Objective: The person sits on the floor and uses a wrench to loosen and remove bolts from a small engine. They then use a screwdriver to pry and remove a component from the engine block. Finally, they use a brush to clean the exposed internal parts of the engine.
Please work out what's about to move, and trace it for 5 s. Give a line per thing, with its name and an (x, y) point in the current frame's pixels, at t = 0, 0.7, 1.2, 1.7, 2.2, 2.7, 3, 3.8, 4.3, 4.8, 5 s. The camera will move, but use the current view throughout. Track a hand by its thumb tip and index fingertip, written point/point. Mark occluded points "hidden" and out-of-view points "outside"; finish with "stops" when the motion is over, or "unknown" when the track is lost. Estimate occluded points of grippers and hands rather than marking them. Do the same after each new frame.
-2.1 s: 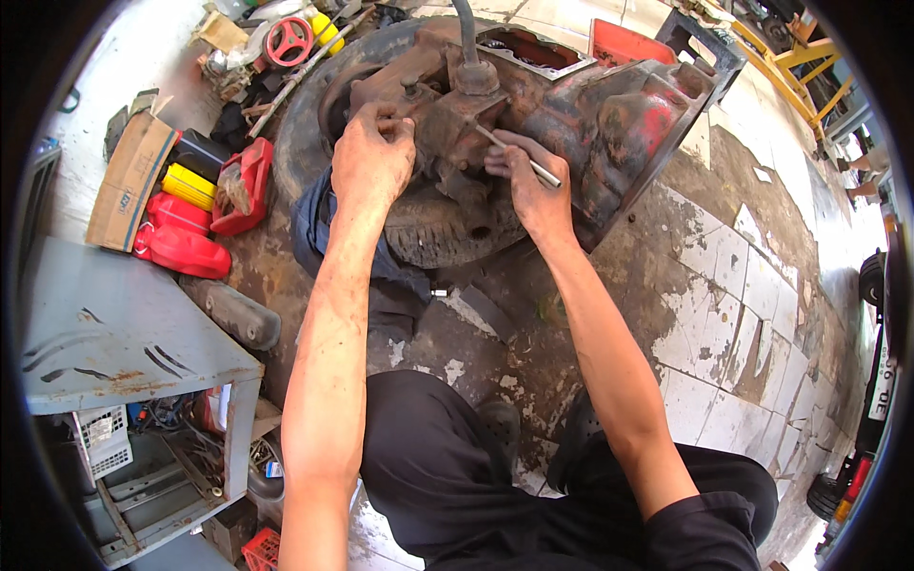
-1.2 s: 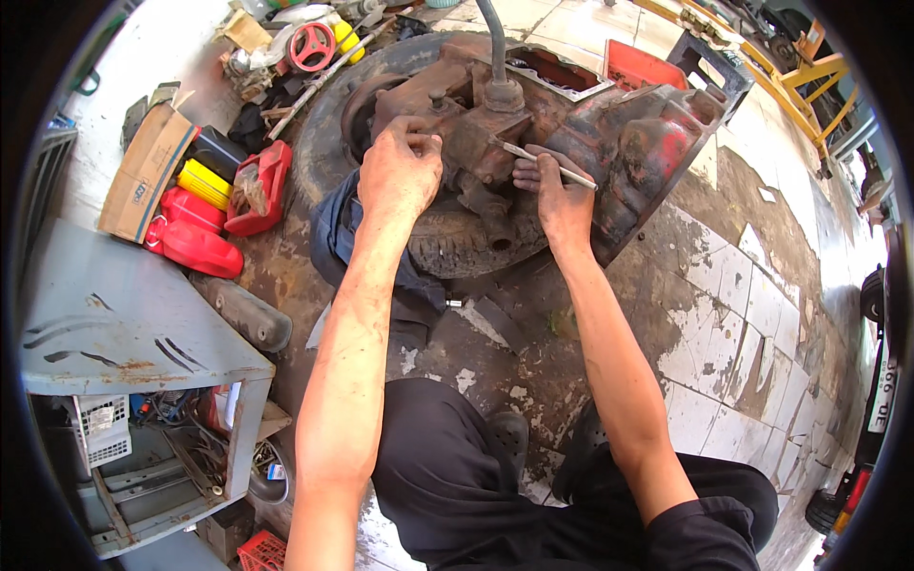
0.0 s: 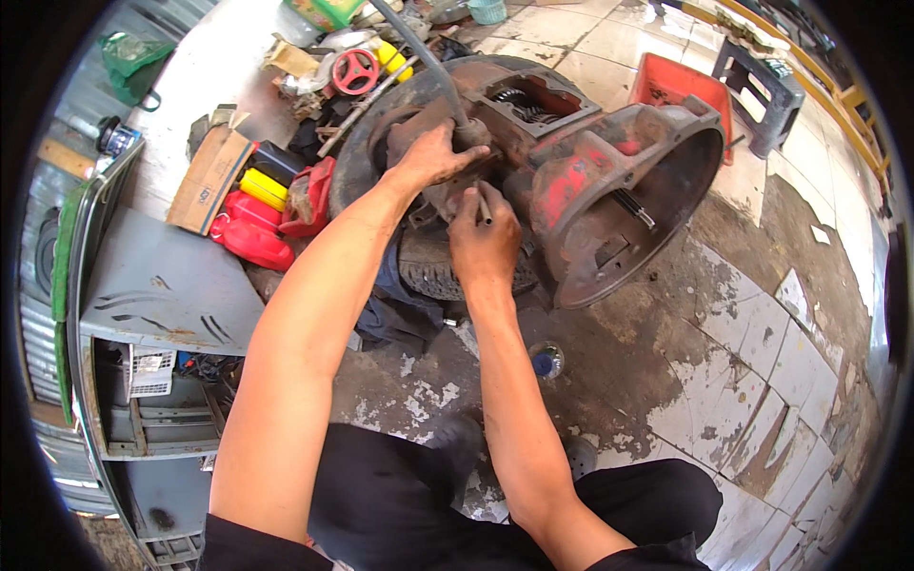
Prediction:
small white-handled brush: (483, 207) (514, 219) (508, 266) (506, 300) (516, 292) hidden hidden hidden (500, 237) (523, 254) (512, 251)
left hand: (489, 151)/(456, 130) (499, 146)/(471, 140) (536, 164)/(539, 162) (533, 160)/(537, 163) (505, 163)/(520, 159) (437, 306)/(427, 292) (426, 318)/(440, 303) (436, 165)/(432, 169) (445, 137)/(426, 170) (441, 210)/(425, 215) (452, 293)/(440, 268)
right hand: (474, 191)/(477, 186) (503, 215)/(513, 206) (491, 264)/(507, 257) (491, 293)/(507, 285) (502, 287)/(519, 279) (478, 159)/(493, 159) (503, 126)/(533, 116) (492, 142)/(520, 145) (487, 223)/(500, 225) (520, 244)/(519, 242) (513, 242)/(510, 236)

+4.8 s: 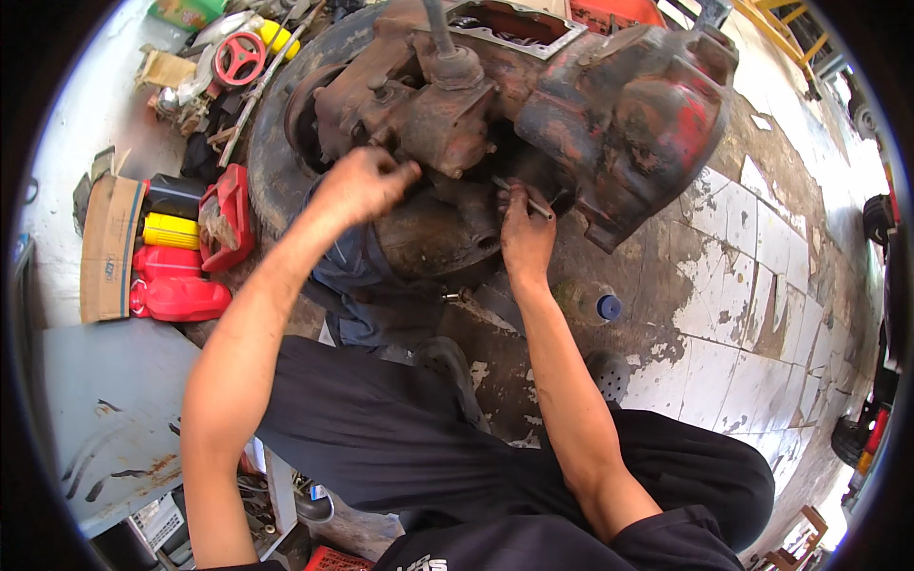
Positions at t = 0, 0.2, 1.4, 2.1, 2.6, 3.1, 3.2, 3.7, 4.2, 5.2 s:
small white-handled brush: (523, 197) (515, 197) (515, 203) (532, 189) (536, 175) (529, 187) (543, 179) (518, 197) (504, 199) (511, 195)
left hand: (419, 170)/(392, 183) (470, 266)/(433, 242) (421, 199)/(399, 160) (432, 203)/(415, 163) (433, 205)/(416, 168) (423, 216)/(410, 183) (419, 219)/(405, 187) (406, 222)/(398, 189) (420, 232)/(414, 198) (393, 234)/(382, 207)
right hand: (520, 187)/(511, 185) (517, 187)/(503, 180) (520, 201)/(514, 183) (533, 176)/(520, 168) (535, 163)/(516, 167) (535, 172)/(508, 181) (548, 161)/(519, 170) (514, 179)/(493, 188) (508, 182)/(486, 190) (517, 181)/(495, 184)

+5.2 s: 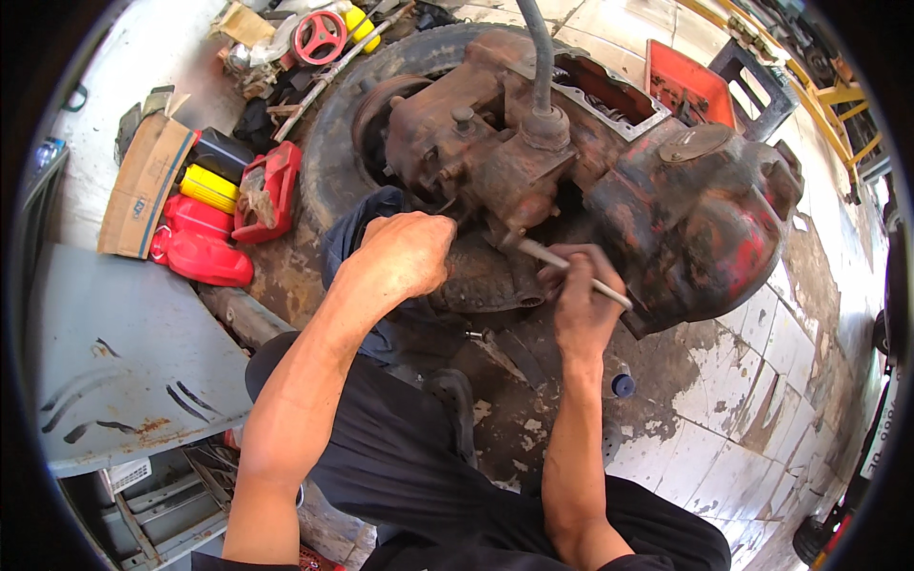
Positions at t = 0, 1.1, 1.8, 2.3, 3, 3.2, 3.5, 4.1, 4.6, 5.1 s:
small white-handled brush: (564, 266) (605, 262) (557, 278) (574, 268) (579, 264) (587, 266) (584, 263) (571, 269) (567, 269) (549, 284)
left hand: (442, 271)/(436, 240) (529, 186)/(507, 146) (508, 163)/(501, 157) (486, 150)/(466, 145) (489, 130)/(471, 127) (497, 137)/(475, 132) (500, 143)/(478, 139) (488, 140)/(468, 133) (468, 133)/(452, 124) (469, 133)/(457, 124)
right hand: (574, 255)/(552, 251) (584, 238)/(572, 235) (542, 252)/(529, 248) (552, 245)/(531, 243) (576, 241)/(549, 234) (584, 243)/(552, 234) (577, 238)/(549, 233) (565, 251)/(536, 248) (562, 246)/(533, 246) (542, 253)/(525, 248)

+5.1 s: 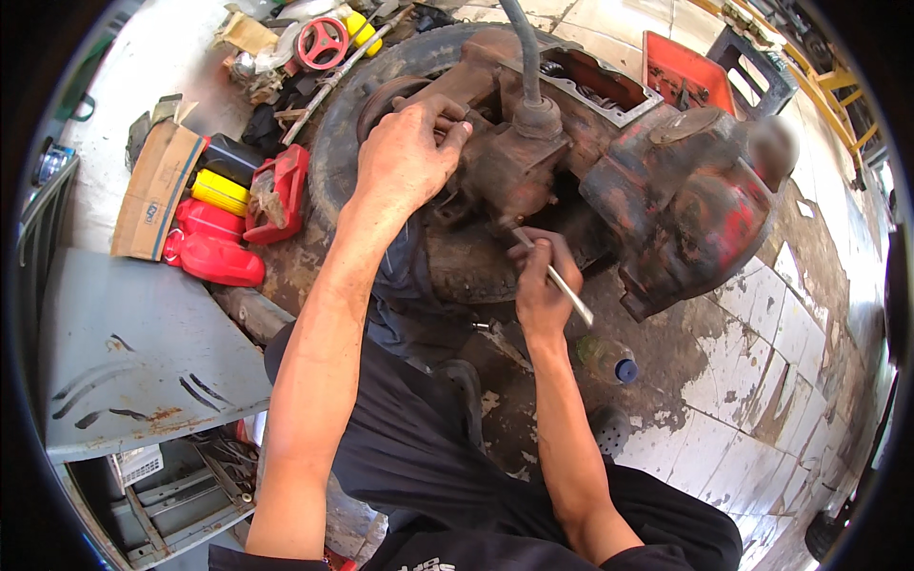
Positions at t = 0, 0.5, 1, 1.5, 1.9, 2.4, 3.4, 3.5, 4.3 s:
small white-handled brush: (550, 270) (583, 256) (571, 261) (569, 262) (558, 263) (579, 265) (573, 265) (578, 265) (582, 265)
left hand: (466, 126)/(454, 118) (471, 135)/(459, 123) (477, 140)/(463, 128) (487, 143)/(473, 131) (482, 147)/(471, 134) (508, 274)/(504, 262) (486, 229)/(486, 227) (485, 227)/(484, 225) (473, 199)/(467, 194)
right hand: (542, 239)/(525, 236) (573, 226)/(555, 219) (554, 231)/(543, 224) (545, 235)/(531, 231) (537, 239)/(524, 232) (560, 241)/(536, 238) (565, 247)/(546, 248) (564, 248)/(545, 250) (553, 245)/(539, 250)

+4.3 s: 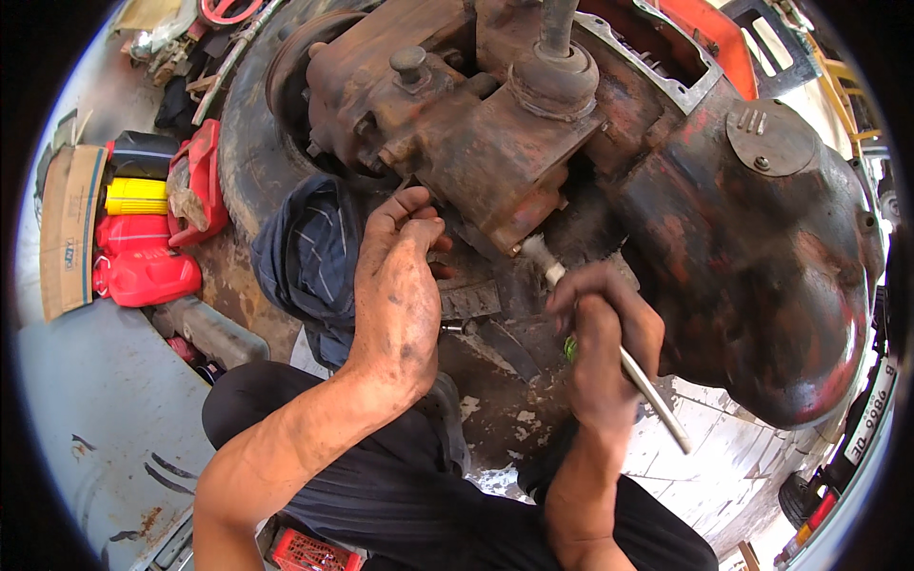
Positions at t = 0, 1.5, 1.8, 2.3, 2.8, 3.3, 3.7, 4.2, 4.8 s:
small white-handled brush: (611, 341) (483, 375) (585, 306) (584, 280) (576, 276) (562, 281) (543, 322) (538, 331) (530, 330)
left hand: (436, 216)/(425, 193) (399, 172)/(387, 135) (412, 178)/(401, 141) (411, 173)/(405, 142) (430, 184)/(418, 145) (397, 168)/(395, 130) (365, 170)/(375, 126) (360, 180)/(366, 133) (419, 164)/(412, 122)
right hand: (569, 303)/(546, 308) (471, 324)/(482, 311) (556, 273)/(550, 250) (568, 251)/(540, 240) (563, 248)/(537, 247) (552, 253)/(533, 249) (554, 281)/(516, 276) (542, 293)/(512, 268) (533, 286)/(492, 274)

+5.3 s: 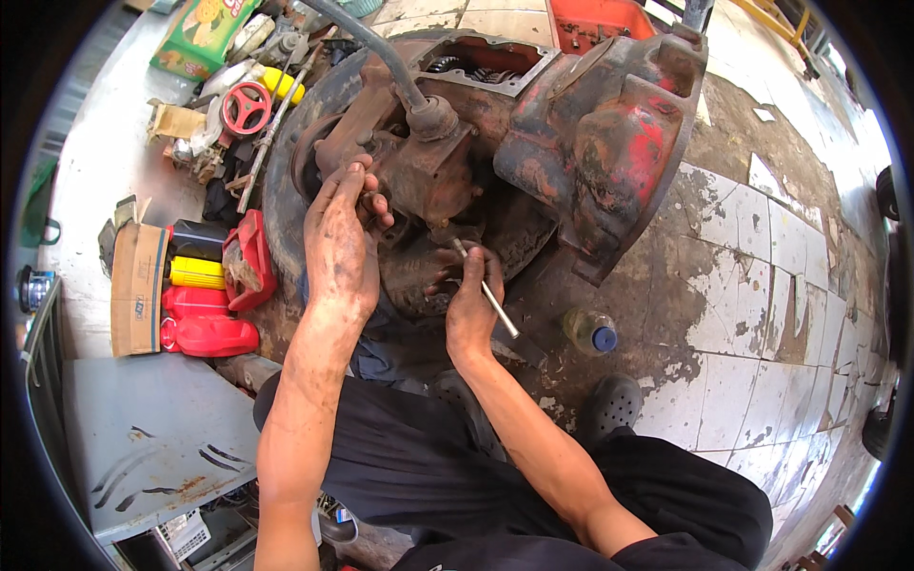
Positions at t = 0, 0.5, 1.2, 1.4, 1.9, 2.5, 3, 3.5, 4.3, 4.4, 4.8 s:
small white-handled brush: (483, 283) (492, 272) (498, 274) (475, 276) (386, 295) (406, 255) (396, 276) (407, 288) (418, 273) stops
left hand: (352, 166)/(365, 160) (319, 161)/(343, 187) (272, 152)/(285, 150) (279, 145)/(294, 146) (255, 248)/(269, 242) (376, 183)/(372, 184) (296, 200)/(301, 200) (345, 195)/(347, 196) (345, 198)/(346, 200) (341, 201)/(344, 202) (342, 210)/(338, 199)
right hand: (479, 247)/(459, 245) (492, 241)/(466, 235) (490, 244)/(465, 239) (456, 246)/(443, 246) (364, 275)/(353, 285) (363, 242)/(364, 258) (374, 269)/(377, 265) (386, 278)/(392, 275) (404, 262)/(407, 265) stops

